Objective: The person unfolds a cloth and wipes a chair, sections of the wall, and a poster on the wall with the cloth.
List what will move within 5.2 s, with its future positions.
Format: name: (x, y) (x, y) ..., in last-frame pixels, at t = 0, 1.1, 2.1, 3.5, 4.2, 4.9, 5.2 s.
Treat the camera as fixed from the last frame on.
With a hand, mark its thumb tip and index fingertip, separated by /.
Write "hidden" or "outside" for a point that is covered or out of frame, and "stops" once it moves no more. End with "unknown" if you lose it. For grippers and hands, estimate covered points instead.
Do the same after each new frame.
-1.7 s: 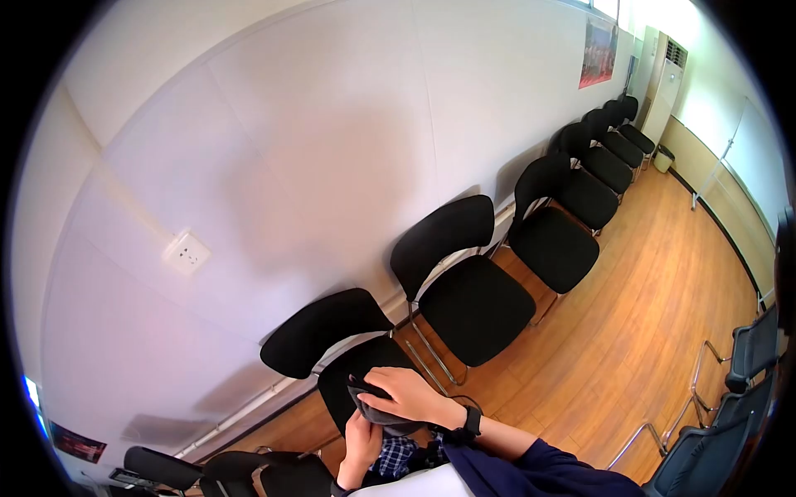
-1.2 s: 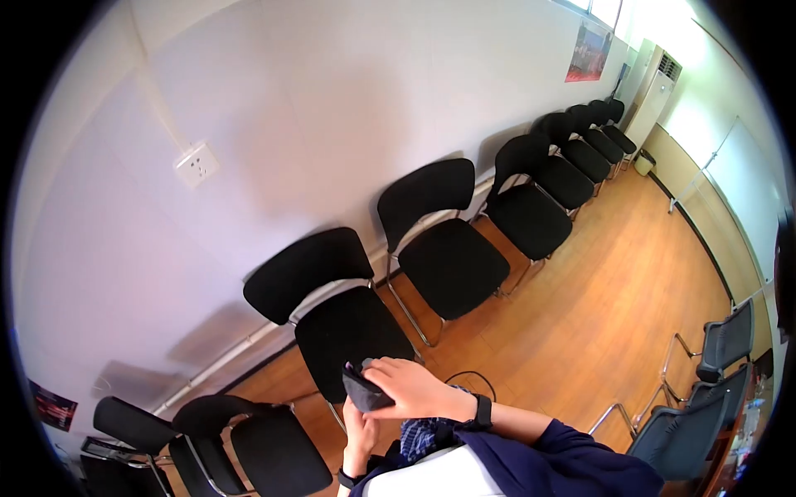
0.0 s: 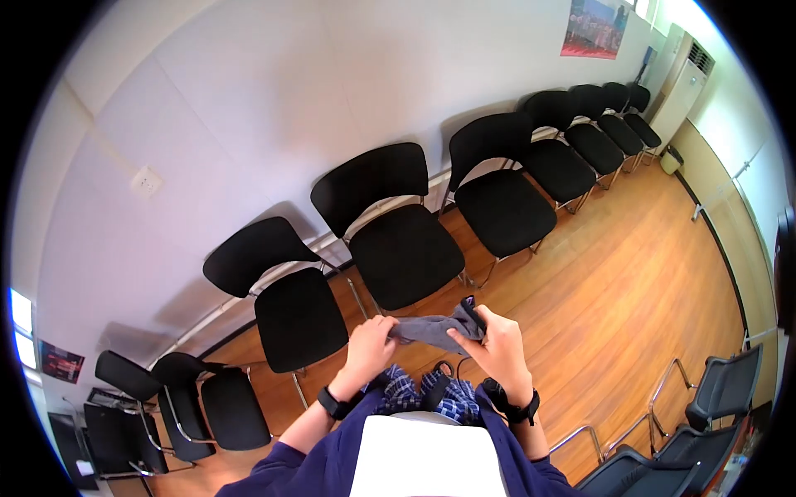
gray and purple cloth: (435, 329) (337, 82) outside (230, 96) (368, 23) (309, 17) (324, 55)
left hand: (397, 338)/(396, 326) (302, 108)/(300, 108) outside (257, 101)/(239, 96) (368, 37)/(361, 20) (312, 32)/(304, 21) (328, 72)/(319, 58)
right hand: (448, 332)/(468, 319) (364, 68)/(365, 67) outside (244, 96)/(230, 92) (370, 36)/(373, 23) (318, 30)/(311, 14) (332, 66)/(325, 51)

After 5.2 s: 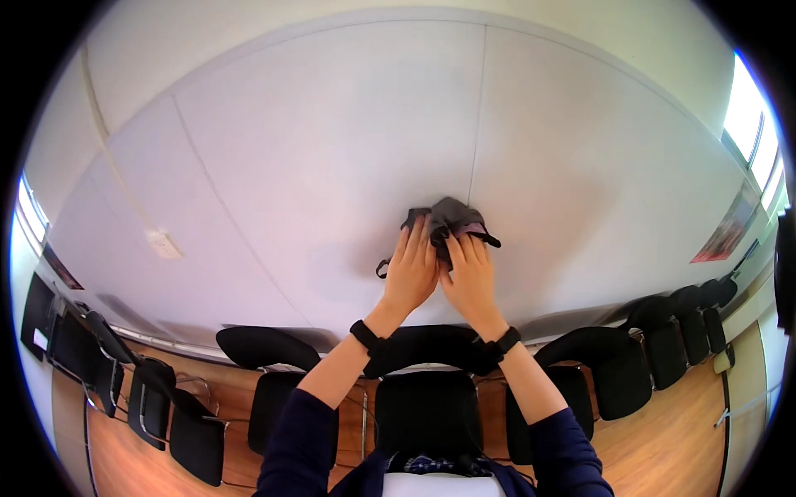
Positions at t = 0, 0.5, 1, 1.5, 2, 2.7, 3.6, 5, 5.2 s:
gray and purple cloth: (442, 226) (409, 140) (382, 175) (367, 230) (406, 354) (590, 492) outside (606, 343) (631, 259)
left hand: (435, 256)/(432, 224) (403, 178)/(398, 135) (370, 214)/(360, 165) (358, 272)/(356, 252) (406, 377)/(407, 359) outside outside (549, 337)/(545, 335) (584, 227)/(570, 203)
right hand: (446, 257)/(447, 227) (412, 179)/(414, 140) (389, 212)/(389, 174) (363, 261)/(352, 235) (413, 373)/(414, 361) outside outside (643, 320)/(644, 325) (663, 214)/(664, 210)

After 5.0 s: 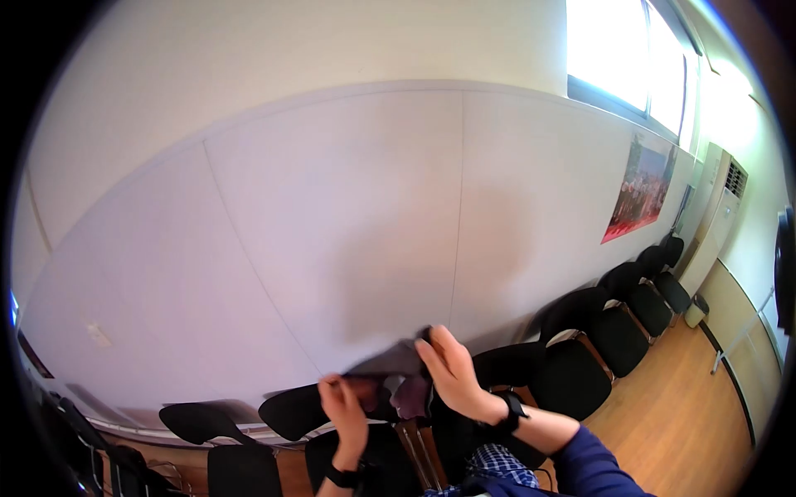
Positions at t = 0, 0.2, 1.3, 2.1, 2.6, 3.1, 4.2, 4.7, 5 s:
gray and purple cloth: (398, 375) (372, 284) (439, 157) (346, 263) (526, 155) (573, 191) (396, 291) (561, 166) (583, 206)
left hand: (344, 378)/(342, 376) (313, 270)/(291, 254) (435, 134)/(426, 106) (328, 262)/(293, 263) (526, 138)/(520, 111) (579, 179)/(584, 161) (395, 312)/(372, 298) (562, 157)/(564, 134) (585, 199)/(592, 183)
right hand: (417, 344)/(428, 349) (375, 223)/(380, 217) (437, 135)/(443, 108) (354, 268)/(339, 259) (526, 140)/(529, 119) (579, 175)/(588, 164) (403, 295)/(399, 289) (557, 152)/(569, 130) (580, 195)/(590, 185)

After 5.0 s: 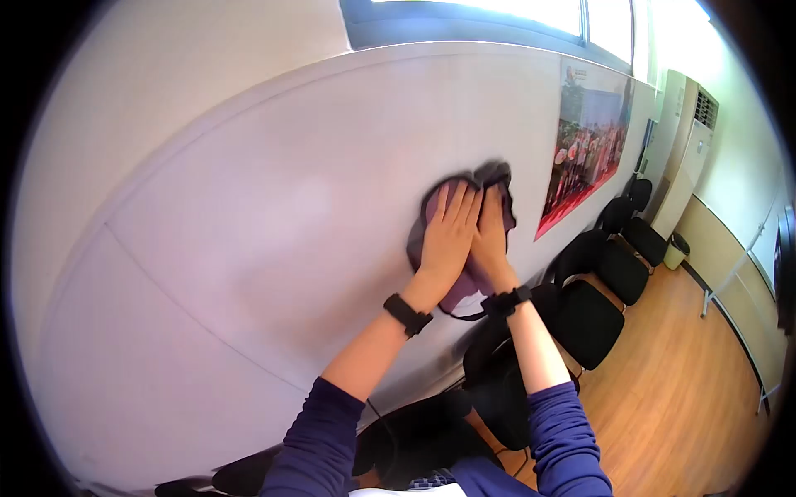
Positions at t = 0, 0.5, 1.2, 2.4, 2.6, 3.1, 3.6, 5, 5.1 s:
gray and purple cloth: (468, 234) (460, 232) (198, 311) (204, 426) (239, 435) outside outside (671, 335) (672, 313)
left hand: (468, 224)/(477, 191) (463, 218)/(469, 183) (190, 301)/(152, 279) (205, 428)/(189, 419) (238, 443)/(233, 433) outside outside (662, 343)/(662, 338) (665, 324)/(663, 313)
right hand: (463, 211)/(485, 184) (461, 211)/(481, 176) (186, 298)/(176, 251) (199, 430)/(189, 415) (251, 447)/(236, 431) outside/(367, 490) outside (678, 333)/(674, 319) (675, 307)/(672, 295)

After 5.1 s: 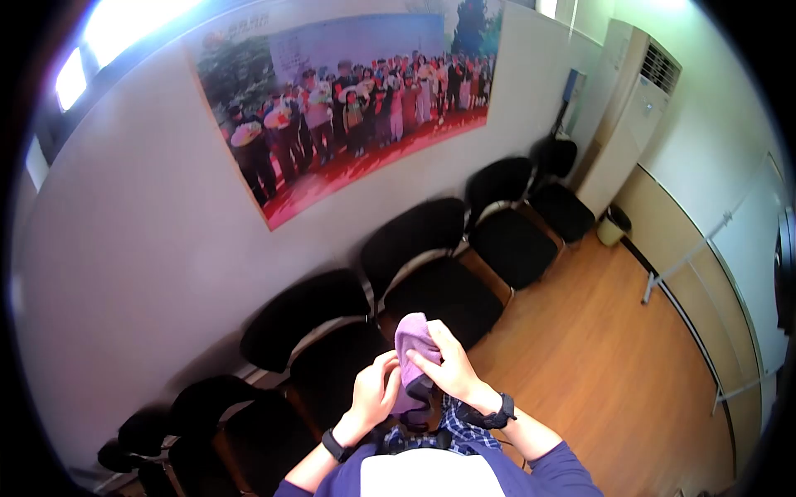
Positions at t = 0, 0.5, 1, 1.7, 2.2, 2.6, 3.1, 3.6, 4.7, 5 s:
gray and purple cloth: (414, 360) (441, 171) (251, 82) (278, 90) (396, 55) (465, 39) (466, 38) (363, 41) (391, 66) (436, 55)
left hand: (401, 372)/(399, 354) (438, 192)/(413, 167) (229, 95)/(223, 70) (254, 84)/(244, 77) (382, 37)/(373, 24) (455, 34)/(451, 21) (454, 34)/(453, 22) (346, 47)/(338, 35) (372, 54)/(355, 44) (420, 45)/(413, 33)
right hand: (408, 354)/(414, 331) (431, 137)/(430, 114) (236, 31)/(234, 23) (230, 51)/(224, 42) outside outside (464, 2)/(464, 1) outside (381, 29)/(384, 27) (432, 29)/(432, 25)

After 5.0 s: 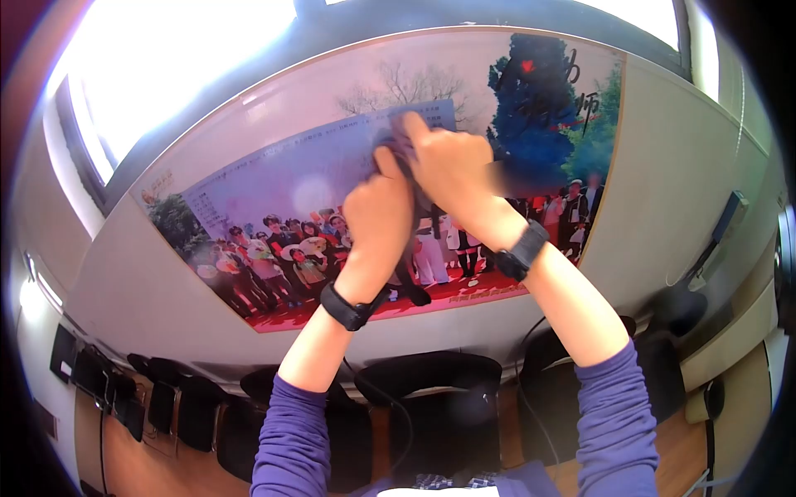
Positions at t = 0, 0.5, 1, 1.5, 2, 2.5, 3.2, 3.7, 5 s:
gray and purple cloth: (417, 205) (425, 238) (302, 280) (281, 313) (323, 252) (315, 251) (331, 298) (328, 267) (350, 292)
left hand: (399, 176)/(377, 157) (407, 223)/(394, 199) (305, 269)/(299, 261) (279, 292)/(266, 278) (303, 223)/(301, 205) (290, 213)/(286, 199) (318, 282)/(316, 269) (316, 247)/(308, 237) (313, 250)/(304, 210)
right hand: (412, 144)/(413, 133) (427, 189)/(433, 175) (266, 223)/(266, 214) (250, 270)/(244, 263) (329, 211)/(325, 199) (326, 204)/(326, 195) (327, 271)/(328, 259) (309, 203)/(315, 190) (355, 258)/(355, 239)

